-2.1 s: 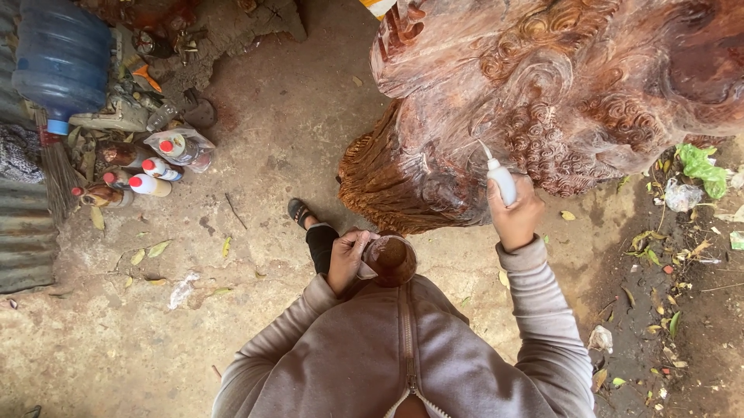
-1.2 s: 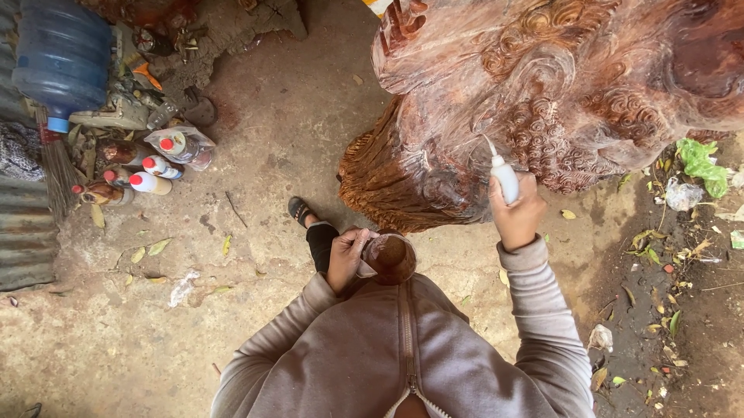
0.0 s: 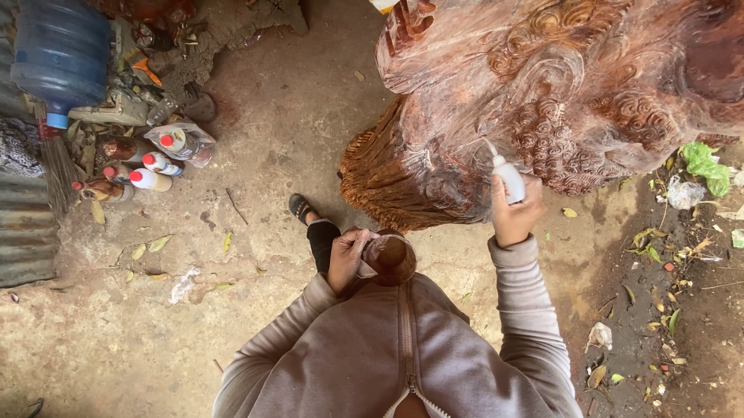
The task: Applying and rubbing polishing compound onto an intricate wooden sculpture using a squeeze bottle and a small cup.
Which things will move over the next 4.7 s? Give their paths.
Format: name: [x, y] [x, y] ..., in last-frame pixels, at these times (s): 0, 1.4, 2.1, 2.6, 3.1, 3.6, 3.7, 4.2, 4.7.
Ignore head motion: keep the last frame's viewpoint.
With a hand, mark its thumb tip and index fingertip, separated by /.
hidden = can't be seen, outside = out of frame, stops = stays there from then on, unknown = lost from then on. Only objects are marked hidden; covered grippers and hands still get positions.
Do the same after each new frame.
white squeeze bottle: [509, 180] [510, 180] [506, 178] [505, 179] [508, 179] [512, 182] [501, 182] [504, 186] [464, 223]
small brown cup: [389, 258] [389, 259] [387, 258] [387, 259] [387, 259] [390, 260] [392, 261] [396, 262] [407, 254]
left hand: [372, 231]/[382, 236] [372, 231]/[381, 237] [369, 230]/[379, 236] [370, 231]/[380, 237] [369, 231]/[379, 236] [371, 230]/[381, 237] [372, 230]/[382, 238] [376, 231]/[387, 239] [399, 214]/[402, 210]
right hand: [494, 176]/[510, 179] [491, 177]/[512, 179] [487, 175]/[510, 178] [488, 175]/[509, 179] [489, 174]/[510, 179] [490, 176]/[509, 177] [486, 179]/[506, 180] [498, 185]/[514, 181] [468, 224]/[464, 217]

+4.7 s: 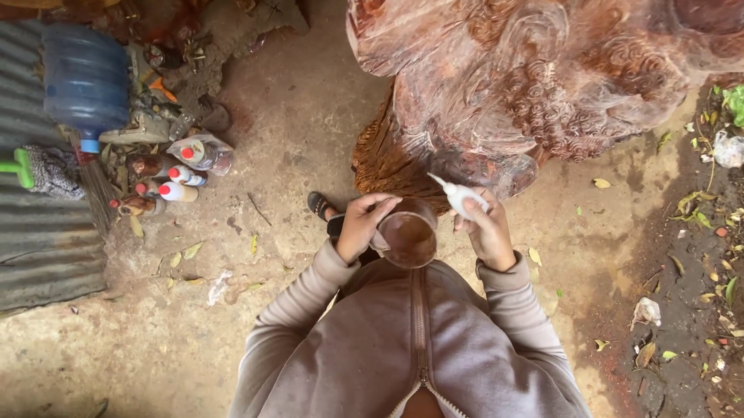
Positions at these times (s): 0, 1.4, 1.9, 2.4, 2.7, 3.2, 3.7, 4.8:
white squeeze bottle: [465, 200] [508, 163] [506, 154] [501, 154] [500, 155] [517, 155] [412, 230] [319, 167]
small brown cup: [408, 237] [398, 245] [393, 242] [393, 241] [394, 242] [394, 239] [405, 242] [325, 163]
left hand: [396, 197]/[399, 193] [390, 206]/[390, 208] [385, 205]/[384, 208] [385, 205]/[384, 207] [384, 205]/[384, 208] [383, 203]/[382, 207] [382, 207]/[384, 212] [283, 147]/[282, 152]
right hand: [468, 200]/[465, 194] [494, 162]/[515, 161] [492, 155]/[514, 154] [486, 156]/[506, 154] [484, 157]/[505, 154] [500, 152]/[518, 149] [407, 234]/[415, 221] [384, 182]/[390, 181]

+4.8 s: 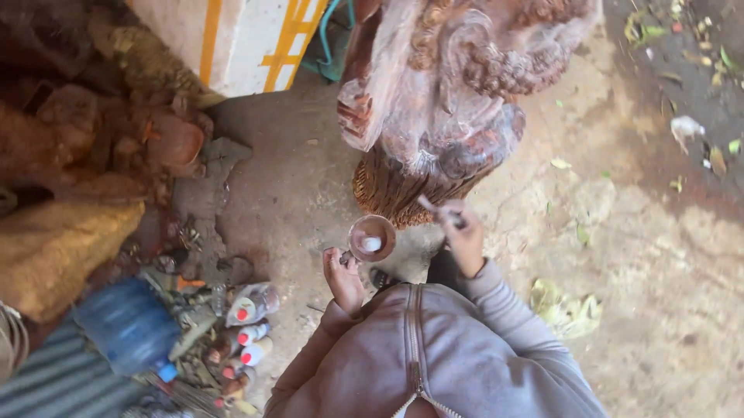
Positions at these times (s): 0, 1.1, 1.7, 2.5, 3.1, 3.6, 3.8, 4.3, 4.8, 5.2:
white squeeze bottle: [371, 244] [380, 209] [381, 205] [376, 205] [378, 205] [380, 204] [382, 206] [382, 211] [381, 210] [375, 211]
small brown cup: [372, 238] [377, 211] [379, 206] [374, 206] [376, 206] [379, 205] [381, 208] [381, 213] [380, 212] [374, 212]
small piece of sandpaper: [435, 210] [455, 121] [462, 122] [463, 123] [467, 124] [464, 121] [445, 133] [498, 139] [465, 122] [460, 128]
left hand: [335, 253]/[337, 257] [336, 198]/[339, 211] [340, 184]/[342, 203] [337, 186]/[338, 201] [338, 188]/[341, 203] [342, 180]/[344, 199] [343, 183]/[345, 201] [342, 189]/[343, 207] [341, 188]/[342, 206] [335, 190]/[337, 207]
right hand: [432, 215]/[435, 211] [445, 134]/[443, 120] [459, 124]/[465, 121] [446, 117]/[455, 123] [447, 118]/[456, 127] [447, 115]/[457, 123] [446, 124]/[454, 130] [484, 145]/[508, 131] [451, 122]/[458, 122] [451, 121]/[457, 122]

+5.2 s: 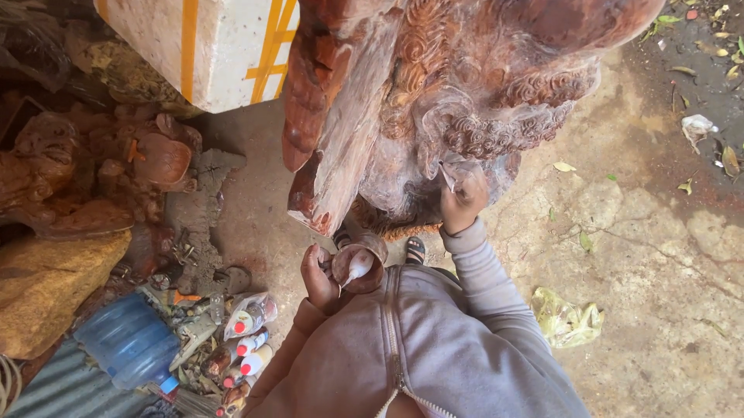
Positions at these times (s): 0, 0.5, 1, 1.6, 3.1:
small piece of sandpaper: [449, 176] [447, 183] [452, 179] [449, 187] [495, 170]
left hand: [316, 243]/[318, 263] [319, 228]/[323, 251] [323, 219]/[329, 238] [320, 237]/[322, 258] [320, 242]/[321, 263]
right hand: [440, 169]/[446, 171] [438, 172]/[445, 178] [438, 168]/[447, 178] [436, 175]/[445, 182] [497, 162]/[495, 169]

